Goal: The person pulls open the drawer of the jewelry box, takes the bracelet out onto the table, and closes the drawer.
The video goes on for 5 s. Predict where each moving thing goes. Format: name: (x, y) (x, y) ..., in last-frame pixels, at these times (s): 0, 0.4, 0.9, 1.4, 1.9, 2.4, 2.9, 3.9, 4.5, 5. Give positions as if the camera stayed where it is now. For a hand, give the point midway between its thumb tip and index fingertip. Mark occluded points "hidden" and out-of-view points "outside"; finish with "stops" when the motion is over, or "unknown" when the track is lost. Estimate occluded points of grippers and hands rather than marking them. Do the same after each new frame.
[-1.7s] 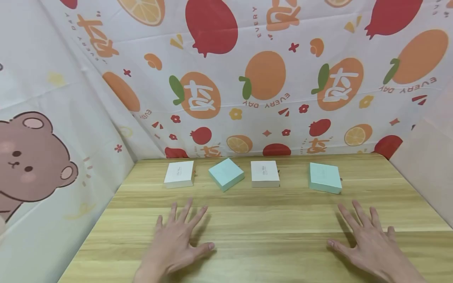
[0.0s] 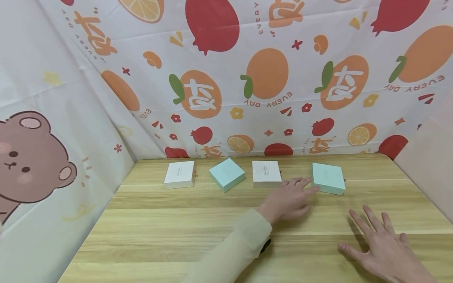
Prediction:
mint green jewelry box with drawer: (328, 178) (329, 178) (328, 178) (320, 190) (314, 201) (311, 201) (301, 209) (274, 222) (267, 221) (264, 222)
left hand: (305, 198) (315, 193) (314, 194) (303, 211) (302, 210) (299, 207) (287, 217) (261, 230) (254, 231) (251, 232)
right hand: (335, 228) (335, 229) (337, 228) (336, 227) (332, 226) (333, 228) (326, 228) (307, 226) (282, 220) (269, 224)

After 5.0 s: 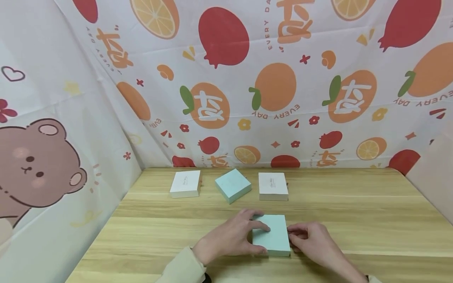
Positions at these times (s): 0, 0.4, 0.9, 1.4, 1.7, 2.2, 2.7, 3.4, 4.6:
mint green jewelry box with drawer: (271, 234) (266, 235) (266, 234) (261, 231) stops
left hand: (257, 244) (252, 244) (252, 242) (246, 239) stops
right hand: (276, 236) (271, 235) (271, 234) (266, 232) (266, 232) (266, 232) (267, 232) (271, 233) (278, 233)

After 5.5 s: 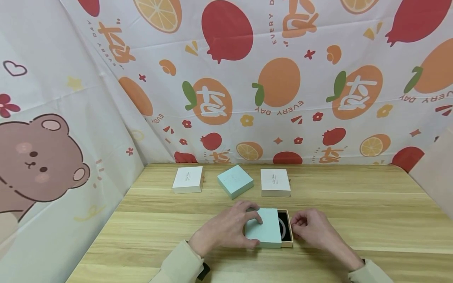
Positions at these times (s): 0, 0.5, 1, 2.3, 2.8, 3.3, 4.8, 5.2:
pale translucent bangle bracelet: (276, 228) (276, 228) (276, 228) (276, 228) (276, 228) (276, 228) (297, 225) (299, 223)
right hand: (282, 230) (283, 231) (286, 231) (293, 230) (297, 230) (296, 224) (291, 219) (294, 219)

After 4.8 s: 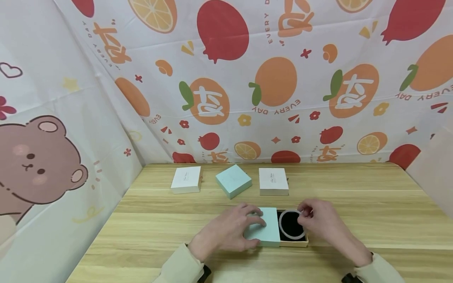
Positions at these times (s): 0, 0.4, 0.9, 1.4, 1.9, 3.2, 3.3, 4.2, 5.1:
pale translucent bangle bracelet: (292, 224) (295, 223) (297, 222) (303, 216) (317, 207) (340, 194) (341, 194) (342, 187) (341, 187)
right hand: (289, 218) (292, 218) (296, 216) (303, 212) (316, 203) (340, 192) stops

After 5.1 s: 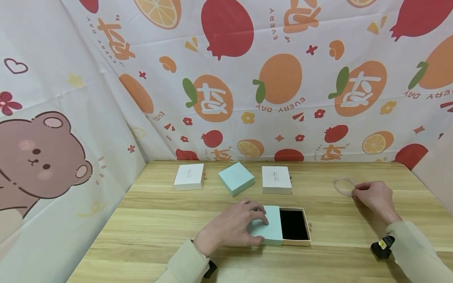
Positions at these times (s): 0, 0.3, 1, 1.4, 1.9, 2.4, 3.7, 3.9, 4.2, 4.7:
right hand: (344, 192) (345, 188) (299, 215) (296, 221) (296, 221) (295, 221) (290, 221) stops

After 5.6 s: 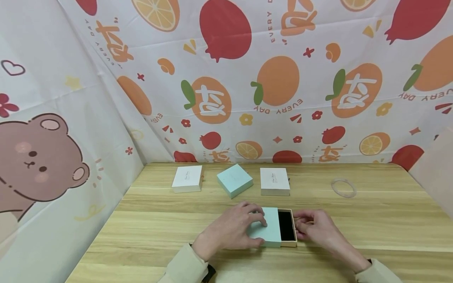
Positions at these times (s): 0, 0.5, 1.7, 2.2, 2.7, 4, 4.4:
right hand: (283, 222) (281, 223) (278, 223) (277, 222) (275, 223) (272, 223) (271, 224)

